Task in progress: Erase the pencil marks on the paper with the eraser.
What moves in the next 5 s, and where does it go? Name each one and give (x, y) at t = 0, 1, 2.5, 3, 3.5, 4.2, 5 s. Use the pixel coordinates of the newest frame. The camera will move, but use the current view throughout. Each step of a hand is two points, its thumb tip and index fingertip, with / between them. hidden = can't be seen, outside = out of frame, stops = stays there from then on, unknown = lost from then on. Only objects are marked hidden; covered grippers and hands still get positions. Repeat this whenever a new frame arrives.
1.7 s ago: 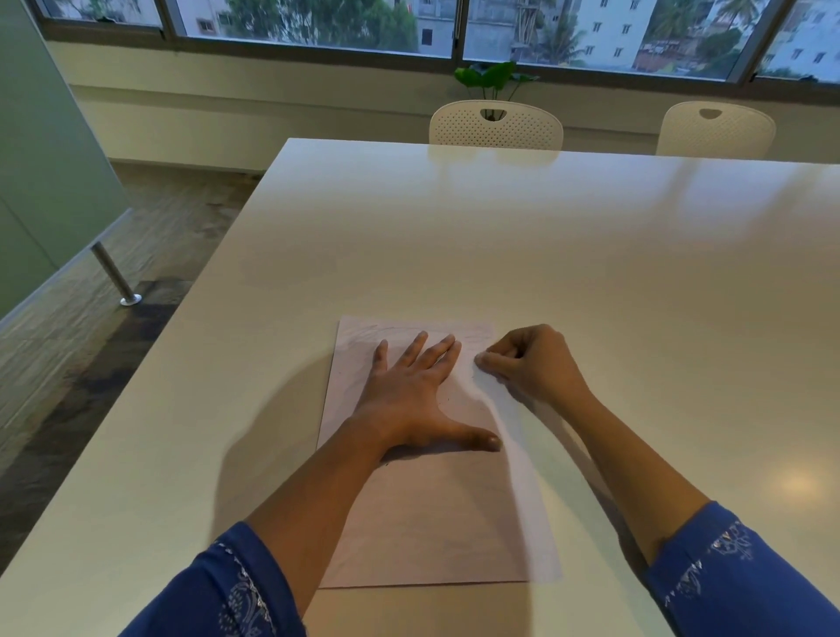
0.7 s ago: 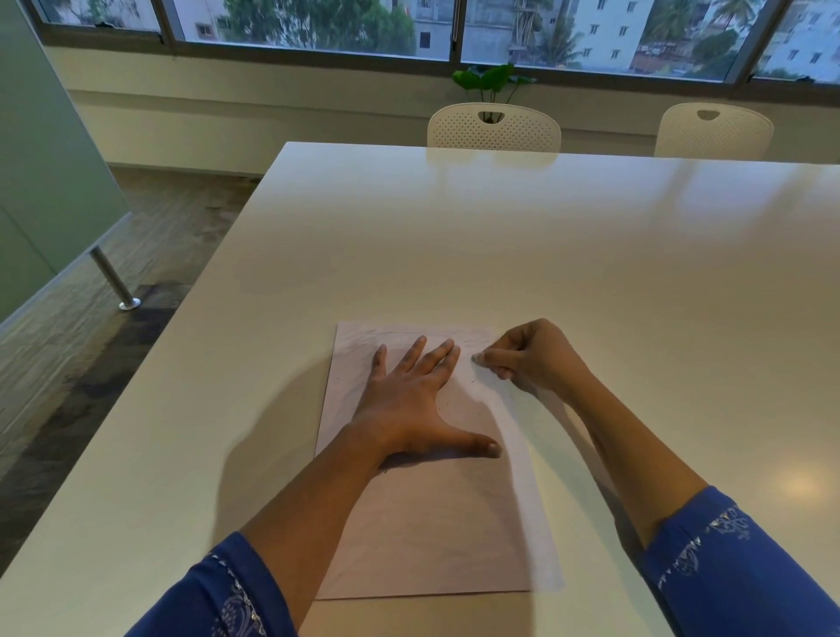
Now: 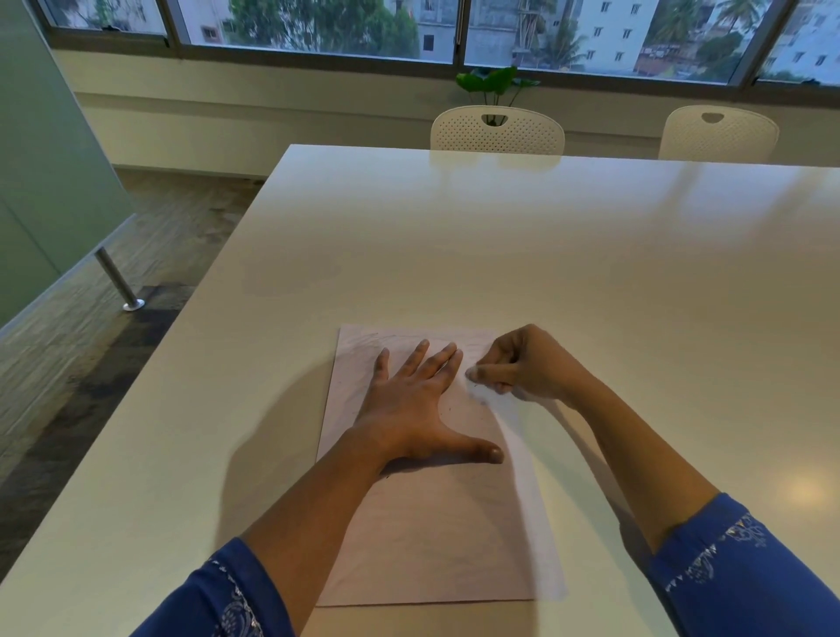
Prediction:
small white eraser: (470, 374) (483, 343) (461, 354) (507, 313) (490, 337) (462, 353) (464, 397)
right hand: (469, 369)/(483, 378) (479, 337)/(492, 351) (458, 350)/(474, 362) (507, 306)/(514, 319) (488, 332)/(499, 344) (459, 347)/(475, 359) (459, 392)/(480, 403)

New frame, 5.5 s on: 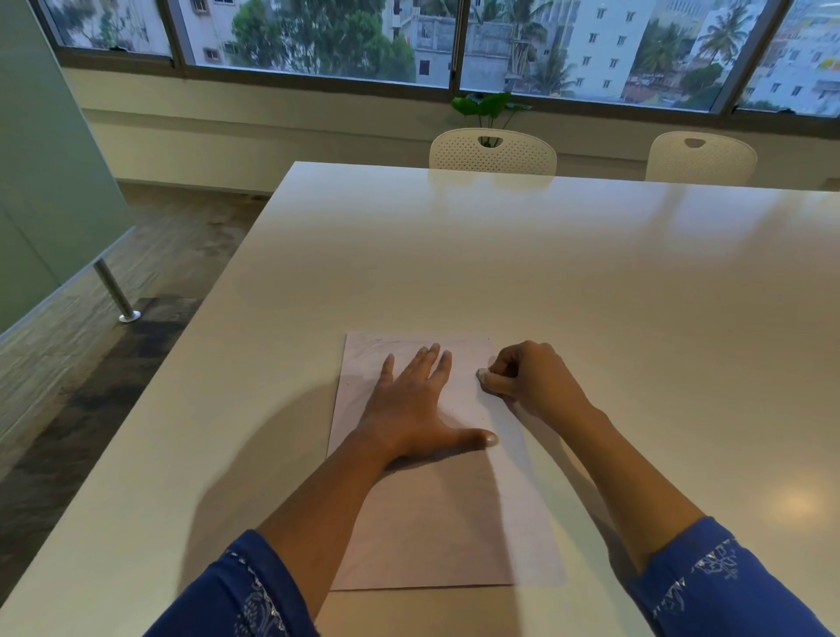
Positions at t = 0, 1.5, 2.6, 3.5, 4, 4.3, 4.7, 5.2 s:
small white eraser: (480, 374) (461, 364) (414, 401) (439, 363) (442, 349) (426, 363) (402, 386) (387, 401)
left hand: (494, 437)/(449, 347) (440, 445)/(401, 344) stops
right hand: (478, 372)/(494, 388) (462, 363)/(464, 363) (416, 398)/(417, 397) (442, 360)/(444, 362) (444, 345)/(446, 348) (428, 359)/(430, 361) (407, 382)/(408, 381) (386, 397)/(389, 392)

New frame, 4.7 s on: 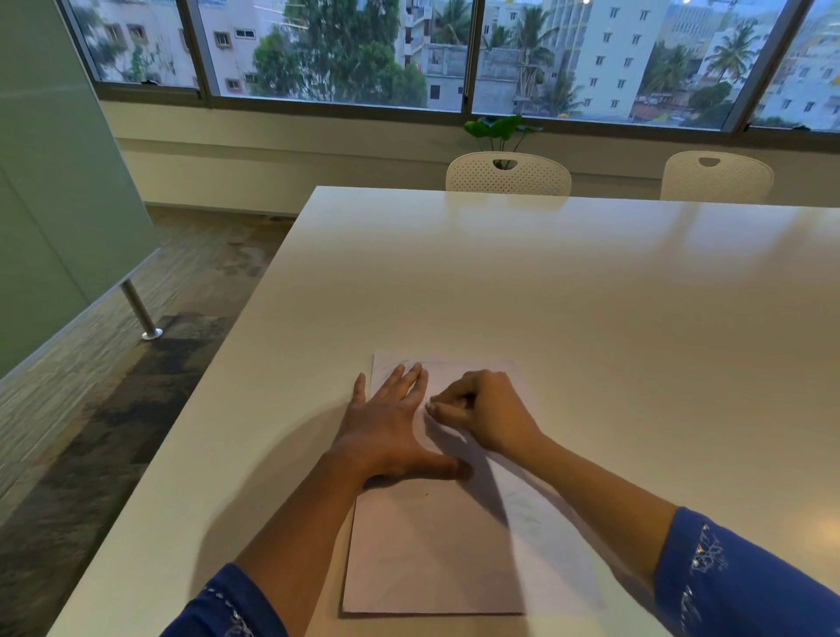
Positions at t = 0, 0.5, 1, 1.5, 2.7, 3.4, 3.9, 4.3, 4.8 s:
small white eraser: (429, 407) (416, 422) (424, 407) (440, 383) (472, 371) (435, 382) (419, 390) (401, 415) (405, 413)
left hand: (469, 467)/(429, 364) (466, 468)/(430, 366) (469, 468)/(428, 366) (470, 467)/(428, 365) (446, 416)/(393, 352) (455, 440)/(396, 354) (453, 439)/(396, 353) stops
right hand: (434, 404)/(435, 403) (414, 418)/(417, 414) (428, 402)/(428, 401) (442, 381)/(444, 382) (474, 366)/(477, 365) (436, 377)/(441, 382) (421, 385)/(425, 387) (406, 408)/(408, 410) (408, 409)/(413, 414)

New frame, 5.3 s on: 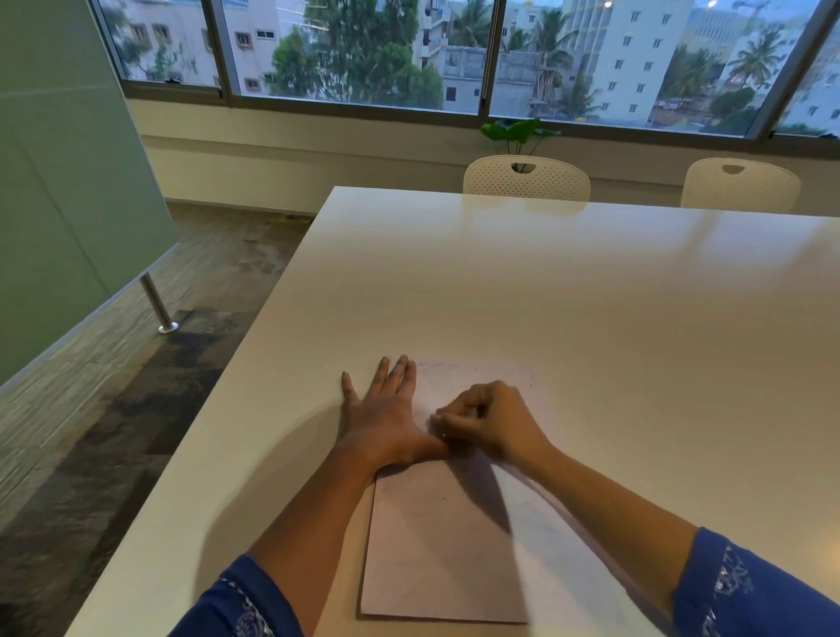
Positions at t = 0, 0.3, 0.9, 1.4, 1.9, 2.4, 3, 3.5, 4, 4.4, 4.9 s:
small white eraser: (434, 420) (502, 376) (489, 407) (471, 411) (444, 396) (500, 353) (502, 351) (481, 347) (445, 401) (441, 397) (424, 414)
left hand: (465, 442)/(412, 356) (472, 446)/(412, 356) (472, 447)/(412, 356) (472, 448)/(412, 356) (470, 446)/(412, 356) (471, 446)/(413, 356) (470, 446)/(412, 356) (470, 445)/(412, 356) (464, 435)/(415, 361) (435, 490)/(397, 383) (436, 492)/(401, 379)
right hand: (436, 421)/(442, 424) (501, 371)/(507, 382) (489, 406)/(495, 420) (473, 411)/(478, 422) (448, 395)/(449, 403) (500, 378)/(498, 386) (522, 353)/(501, 340) (485, 343)/(471, 337) (449, 404)/(440, 395) (442, 395)/(437, 387) (424, 410)/(421, 403)

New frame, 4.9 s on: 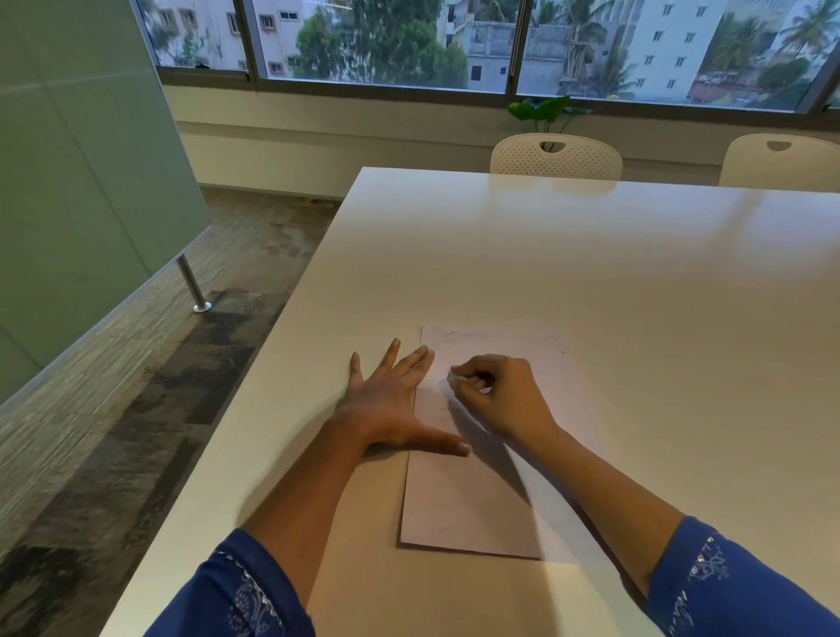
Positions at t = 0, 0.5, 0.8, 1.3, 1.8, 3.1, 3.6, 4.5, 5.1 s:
small white eraser: (454, 378) (459, 363) (442, 384) (441, 381) (442, 373) (434, 417) (439, 413) (447, 411) (471, 397)
left hand: (466, 447)/(432, 347) (462, 447)/(431, 348) (462, 448)/(432, 347) (462, 448)/(432, 347) (462, 448)/(431, 347) (462, 448)/(431, 346) (464, 449)/(431, 346) (465, 448)/(431, 347) (457, 488)/(436, 364)
right hand: (455, 374)/(452, 369) (459, 361)/(459, 364) (442, 382)/(442, 381) (444, 378)/(441, 375) (444, 366)/(444, 367) (434, 417)/(412, 397) (447, 404)/(441, 404) (453, 405)/(449, 403) (475, 397)/(474, 389)

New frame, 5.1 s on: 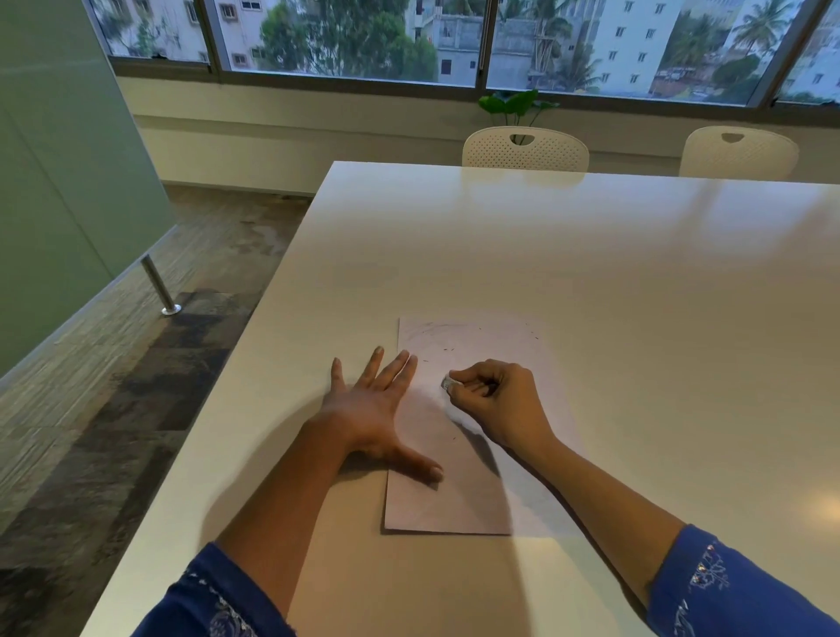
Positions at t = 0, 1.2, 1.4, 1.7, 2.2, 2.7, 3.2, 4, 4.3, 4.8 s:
small white eraser: (449, 385) (459, 377) (412, 429) (436, 374) (422, 383) (406, 417) (405, 428) (473, 370) (439, 406) (442, 382)
right hand: (453, 384)/(452, 377) (459, 378)/(460, 382) (414, 422)/(411, 419) (439, 369)/(439, 373) (422, 376)/(420, 379) (410, 411)/(410, 412) (408, 422)/(410, 420) (475, 368)/(478, 374) (440, 402)/(443, 407) (443, 379)/(444, 383)

